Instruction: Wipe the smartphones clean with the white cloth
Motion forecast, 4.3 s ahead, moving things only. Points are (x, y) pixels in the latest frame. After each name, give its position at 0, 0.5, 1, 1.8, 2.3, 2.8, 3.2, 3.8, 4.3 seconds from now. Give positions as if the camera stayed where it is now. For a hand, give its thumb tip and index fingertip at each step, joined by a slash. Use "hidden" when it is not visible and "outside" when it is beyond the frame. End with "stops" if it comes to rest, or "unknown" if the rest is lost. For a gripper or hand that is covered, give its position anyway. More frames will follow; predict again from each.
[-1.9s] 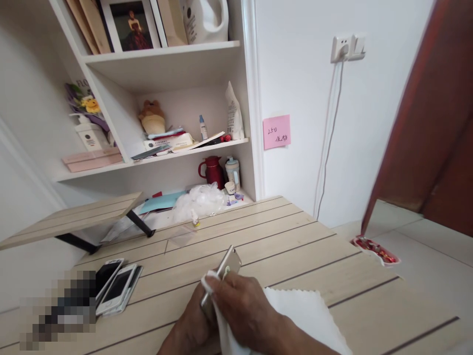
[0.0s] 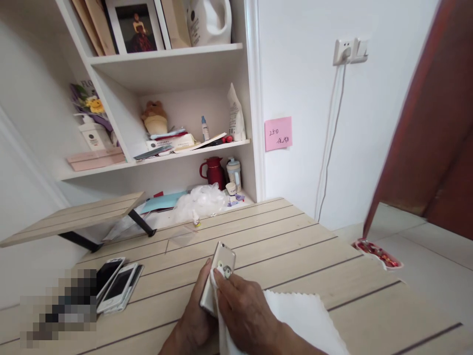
white cloth: (281, 316) (281, 318) (278, 316) (281, 314) (257, 334) (259, 334) (277, 319) (260, 332) (256, 338)
left hand: (214, 265)/(237, 272) (212, 264)/(236, 268) (207, 264)/(229, 265) (211, 262)/(231, 262) (214, 261)/(226, 258) (216, 263)/(229, 260) (212, 263)/(234, 266) (216, 265)/(229, 264) (213, 264)/(226, 264)
right hand: (224, 294)/(214, 271) (222, 293)/(213, 273) (217, 304)/(207, 284) (223, 293)/(211, 278) (235, 274)/(225, 262) (240, 267)/(233, 261) (219, 291)/(217, 298) (237, 268)/(236, 277) (233, 276)/(229, 279)

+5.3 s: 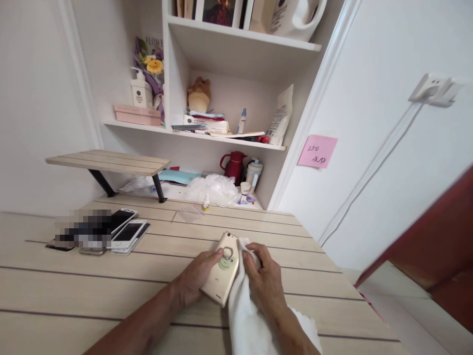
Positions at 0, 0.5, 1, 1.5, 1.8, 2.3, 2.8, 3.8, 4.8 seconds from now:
gold smartphone with ring holder: (222, 268) (222, 267) (221, 265) (226, 270) (221, 278) (217, 283) (219, 284) (222, 271) (222, 280)
left hand: (224, 250)/(234, 259) (224, 249)/(233, 257) (220, 244)/(234, 258) (228, 252)/(240, 263) (229, 254)/(235, 266) (228, 261)/(233, 264) (230, 267)/(237, 257) (223, 243)/(241, 248) (232, 255)/(245, 266)
right hand: (246, 257)/(244, 253) (241, 260)/(239, 258) (236, 269)/(235, 269) (249, 253)/(249, 249) (244, 256)/(243, 254) (241, 258)/(240, 258) (242, 258)/(240, 256) (245, 254)/(242, 257) (249, 252)/(243, 249)

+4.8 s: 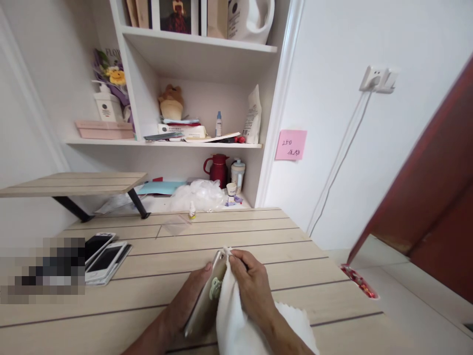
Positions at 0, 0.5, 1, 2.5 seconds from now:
right hand: (233, 258)/(228, 256) (233, 260)/(226, 259) (232, 264)/(222, 255) (227, 274)/(213, 273)

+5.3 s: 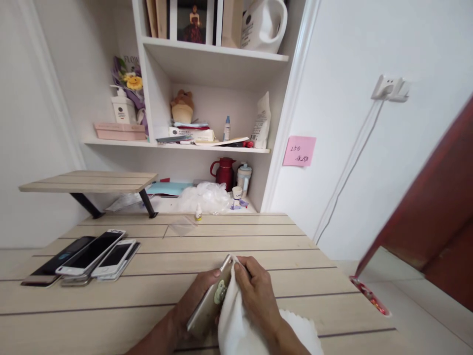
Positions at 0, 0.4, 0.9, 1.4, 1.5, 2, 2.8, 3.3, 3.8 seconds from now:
gold smartphone with ring holder: (211, 297) (209, 289) (212, 286) (216, 291) (218, 291) (215, 284) (214, 291) stops
left hand: (221, 271)/(230, 287) (212, 260)/(227, 293) (214, 259)/(227, 284) (223, 268)/(233, 294) (221, 268)/(232, 304) (217, 269)/(229, 290) (225, 273)/(230, 285) (217, 265)/(228, 288) (216, 265)/(228, 289)
right hand: (239, 265)/(232, 265) (238, 263)/(234, 269) (243, 260)/(235, 266) (246, 257)/(240, 254) (248, 256)/(242, 251) (246, 258)/(242, 260) (237, 275)/(228, 264) (237, 276)/(225, 264) (238, 273)/(227, 258)

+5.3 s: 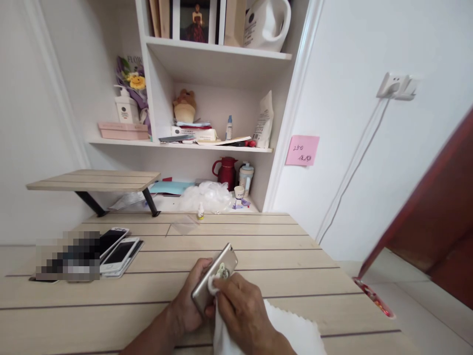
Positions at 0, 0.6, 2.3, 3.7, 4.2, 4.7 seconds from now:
right hand: (225, 290)/(214, 280) (228, 286)/(217, 277) (220, 296)/(209, 285) (223, 289)/(213, 278) (234, 280)/(225, 275) (228, 286)/(221, 286)

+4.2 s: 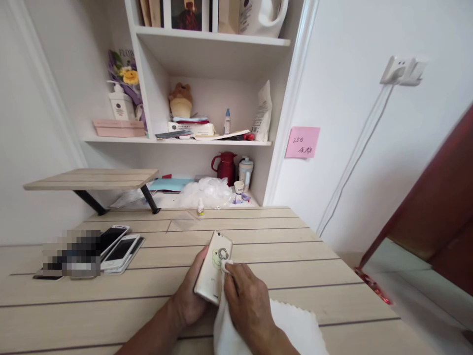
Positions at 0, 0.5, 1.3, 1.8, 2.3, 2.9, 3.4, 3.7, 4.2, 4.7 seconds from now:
gold smartphone with ring holder: (214, 268) (214, 268) (216, 266) (211, 264) (214, 261) (222, 262) (217, 264) (219, 267) (217, 263) (216, 264)
white cloth: (273, 322) (273, 323) (267, 320) (268, 321) (270, 320) (275, 321) (245, 335) (246, 332) (278, 322) (244, 333)
left hand: (216, 250)/(233, 252) (216, 252)/(234, 261) (214, 250)/(230, 271) (207, 249)/(221, 263) (211, 250)/(228, 261) (219, 253)/(237, 261) (217, 249)/(234, 254) (219, 252)/(235, 255) (215, 250)/(233, 256) (215, 250)/(231, 253)
right hand: (234, 274)/(225, 269) (228, 279)/(221, 280) (215, 296)/(205, 291) (217, 292)/(211, 287) (215, 291)/(207, 288) (219, 284)/(211, 281) (234, 270)/(226, 264) (235, 269)/(229, 267) (229, 275)/(221, 274) (232, 271)/(225, 271)

